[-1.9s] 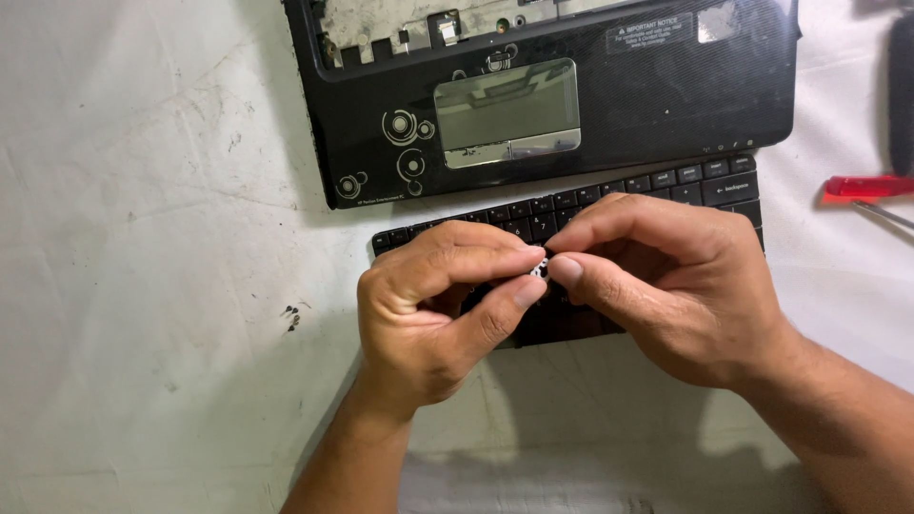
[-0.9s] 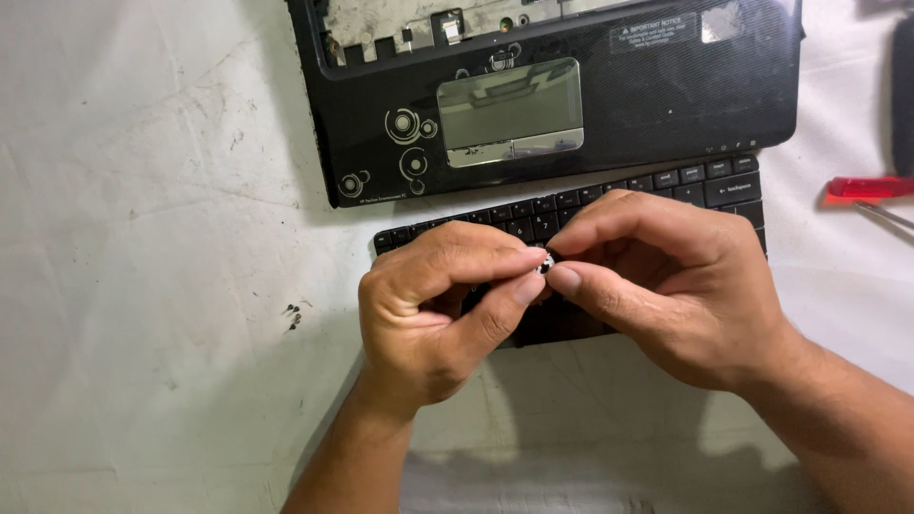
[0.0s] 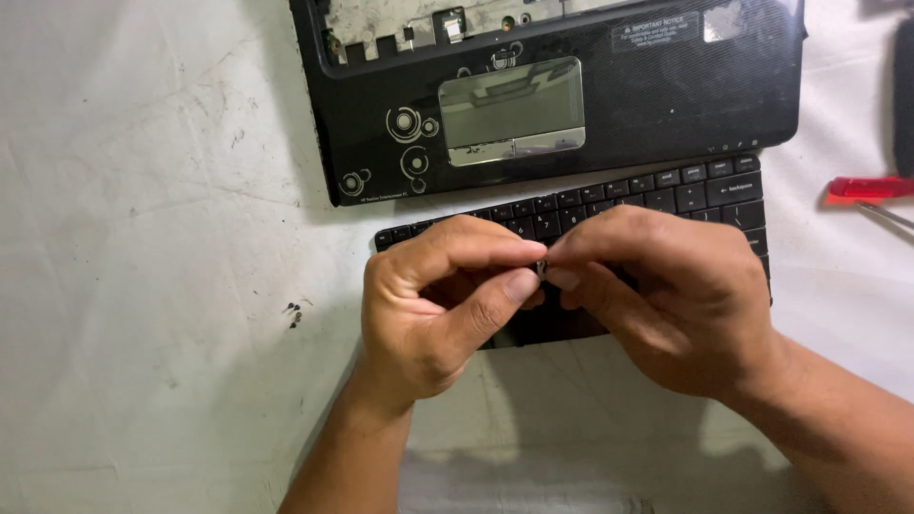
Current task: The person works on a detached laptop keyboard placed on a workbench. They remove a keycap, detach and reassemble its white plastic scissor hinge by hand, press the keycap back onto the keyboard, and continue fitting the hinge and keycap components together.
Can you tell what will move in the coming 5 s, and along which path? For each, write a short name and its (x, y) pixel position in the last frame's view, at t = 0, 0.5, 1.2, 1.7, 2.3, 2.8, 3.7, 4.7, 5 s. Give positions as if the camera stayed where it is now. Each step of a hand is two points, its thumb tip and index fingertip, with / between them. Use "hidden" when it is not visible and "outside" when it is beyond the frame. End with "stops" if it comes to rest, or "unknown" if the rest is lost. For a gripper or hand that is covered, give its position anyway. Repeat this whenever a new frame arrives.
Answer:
black keycap: (541, 268) (541, 266) (546, 269) (543, 284) (544, 289) (551, 294) (547, 295) (535, 260) (539, 253)
white plastic scissor hinge: (541, 267) (547, 263) (552, 265) (551, 283) (552, 289) (559, 291) (558, 294) (531, 263) (522, 252)
left hand: (529, 278)/(537, 259) (543, 288)/(540, 250) (544, 293)/(544, 251) (538, 306)/(546, 260) (539, 311)/(543, 266) (540, 317)/(549, 273) (540, 318)/(548, 269) (537, 285)/(523, 232) (528, 266)/(522, 238)
right hand: (562, 267)/(557, 262) (555, 266)/(559, 250) (564, 258)/(568, 260) (562, 272)/(569, 266) (552, 290)/(570, 273) (557, 296)/(575, 274) (554, 304)/(583, 289) (556, 275)/(560, 278) (550, 260)/(560, 246)

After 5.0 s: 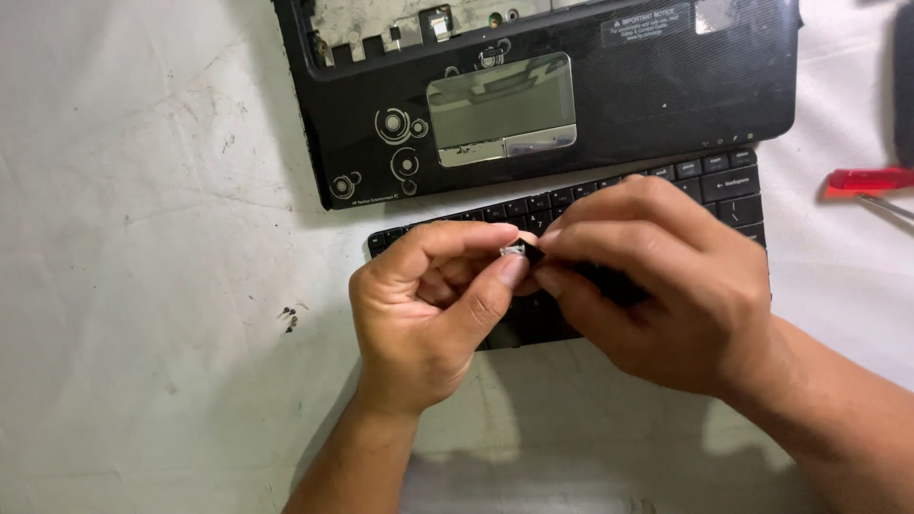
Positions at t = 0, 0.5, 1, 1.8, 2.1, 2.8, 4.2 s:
black keycap: (528, 253) (535, 249) (538, 244) (533, 249) (533, 248) (535, 261) (565, 222)
white plastic scissor hinge: (511, 251) (522, 250) (525, 253) (531, 269) (533, 268) hidden hidden
left hand: (517, 266)/(511, 238) (526, 267)/(519, 249) (523, 265)/(508, 231) (527, 275)/(518, 231) (529, 279)/(529, 221) (530, 276)/(530, 236) (503, 254)/(519, 240)
right hand: (539, 259)/(548, 245) (533, 270)/(538, 235) (544, 266)/(539, 221) (561, 259)/(559, 235) (562, 254)/(553, 232) (569, 260)/(526, 243) (590, 222)/(575, 213)

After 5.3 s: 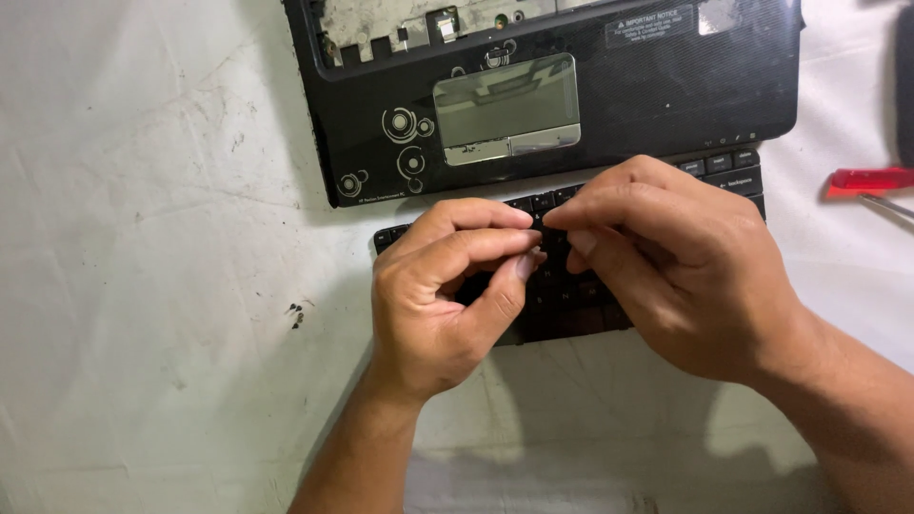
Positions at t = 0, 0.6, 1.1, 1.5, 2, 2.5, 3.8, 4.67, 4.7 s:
black keycap: (554, 236) (550, 245) (534, 240) (533, 251) (545, 280) (553, 317) (538, 293) (510, 287) (510, 287)
white plastic scissor hinge: (536, 253) (537, 258) (514, 249) (517, 257) (569, 273) (577, 303) (549, 269) (609, 179) (606, 185)
left hand: (529, 254)/(534, 240) (538, 258)/(542, 223) (530, 260)/(510, 228) (532, 281)/(515, 236) (545, 312)/(531, 267) (553, 330)/(537, 299) (527, 292)/(521, 268) (506, 276)/(494, 272) (506, 276)/(495, 271)
right hand: (583, 222)/(556, 217) (578, 243)/(566, 177) (564, 260)/(550, 227) (543, 269)/(550, 245) (580, 288)/(568, 255) (586, 316)/(587, 305) (562, 284)/(550, 264) (622, 187)/(607, 161) (619, 193)/(603, 167)

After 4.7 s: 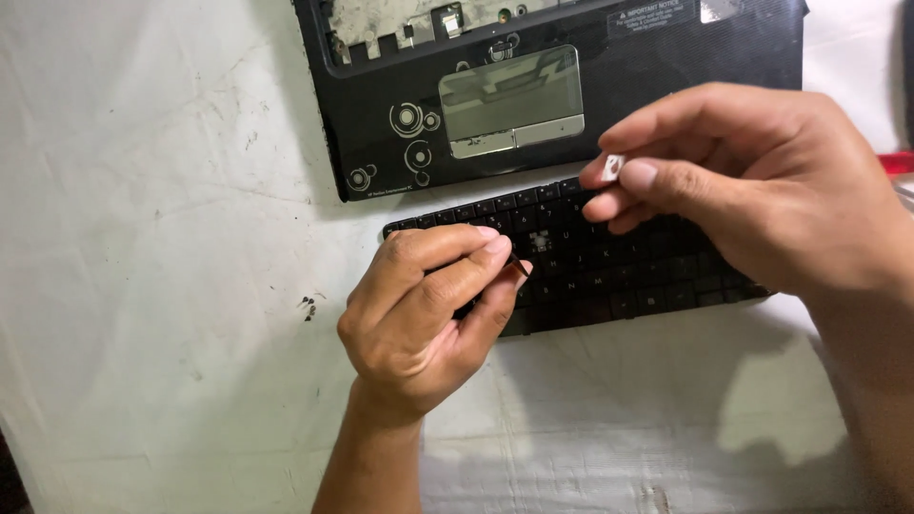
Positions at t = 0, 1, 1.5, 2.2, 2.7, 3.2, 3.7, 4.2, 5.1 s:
black keycap: (518, 267) (525, 264) (522, 261) (506, 237) (540, 237) (575, 237) (808, 149) hidden hidden
white plastic scissor hinge: (613, 168) (583, 208) (590, 219) (606, 175) hidden hidden hidden hidden hidden
left hand: (515, 258)/(504, 251) (525, 260)/(513, 252) (521, 258)/(508, 249) (501, 237)/(498, 226) (526, 240)/(524, 223) (568, 243)/(569, 224) (497, 243)/(525, 225) (504, 256)/(530, 244) (497, 253)/(502, 249)
right hand: (626, 175)/(610, 151) (596, 233)/(582, 199) (604, 228)/(587, 206) (612, 187)/(616, 161) (694, 120)/(655, 123) (575, 230)/(583, 218) (808, 128)/(817, 126) (737, 189)/(775, 150) (750, 123)/(716, 122)

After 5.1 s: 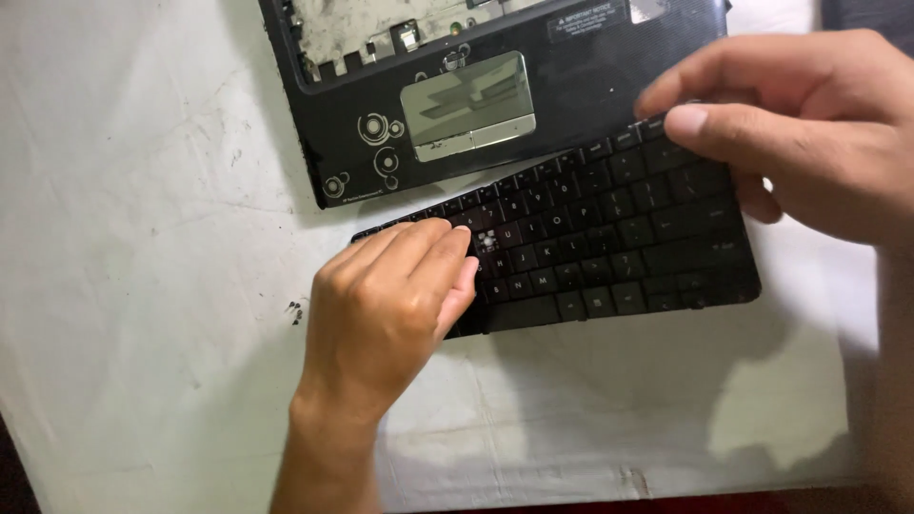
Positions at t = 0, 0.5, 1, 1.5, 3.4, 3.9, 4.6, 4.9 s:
black laptop keyboard: (523, 244) (521, 241) (506, 251) (486, 257) (463, 271) (470, 270) (461, 261) (463, 262)
left hand: (458, 250)/(459, 245) (443, 233)/(443, 257) (428, 248)/(431, 265) (399, 248)/(403, 284) (413, 249)/(406, 244) (410, 242)/(407, 250) (379, 242)/(352, 298) (371, 253)/(340, 299)
right hand: (676, 114)/(650, 115) (689, 94)/(650, 104) (684, 112)/(644, 122) (692, 145)/(642, 144) unknown

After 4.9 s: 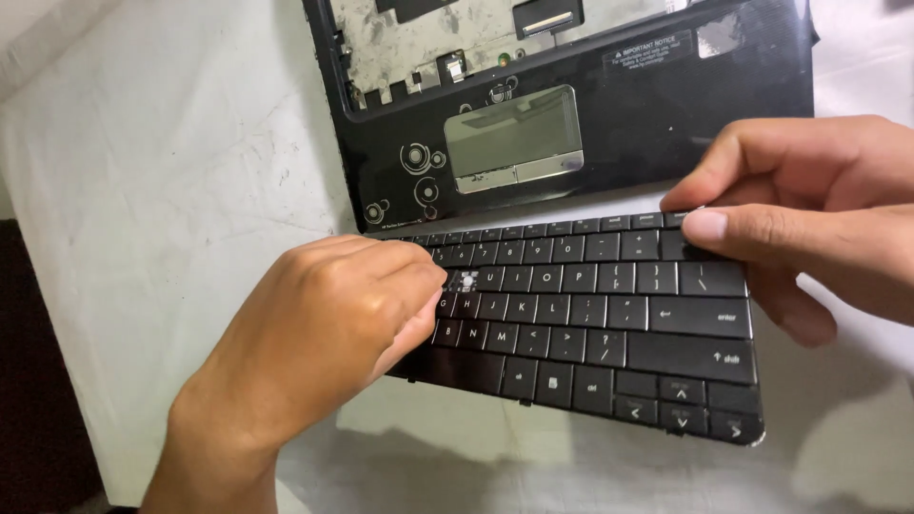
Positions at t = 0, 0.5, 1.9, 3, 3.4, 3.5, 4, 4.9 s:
black laptop keyboard: (501, 293) (507, 296) (508, 314) (505, 313) (508, 314) (507, 313) (505, 311) (529, 299)
left hand: (409, 279)/(376, 328) (377, 294)/(391, 329) (373, 296)/(398, 337) (387, 300)/(394, 330) (378, 303)/(399, 334) (382, 302)/(398, 333) (393, 300)/(396, 330) (476, 307)/(477, 292)
right hand: (688, 225)/(682, 230) (680, 251)/(673, 259) (673, 291)/(676, 289) (669, 293)/(680, 298) (667, 297)/(683, 297) (669, 293)/(682, 296) (672, 282)/(673, 295) outside/(910, 158)

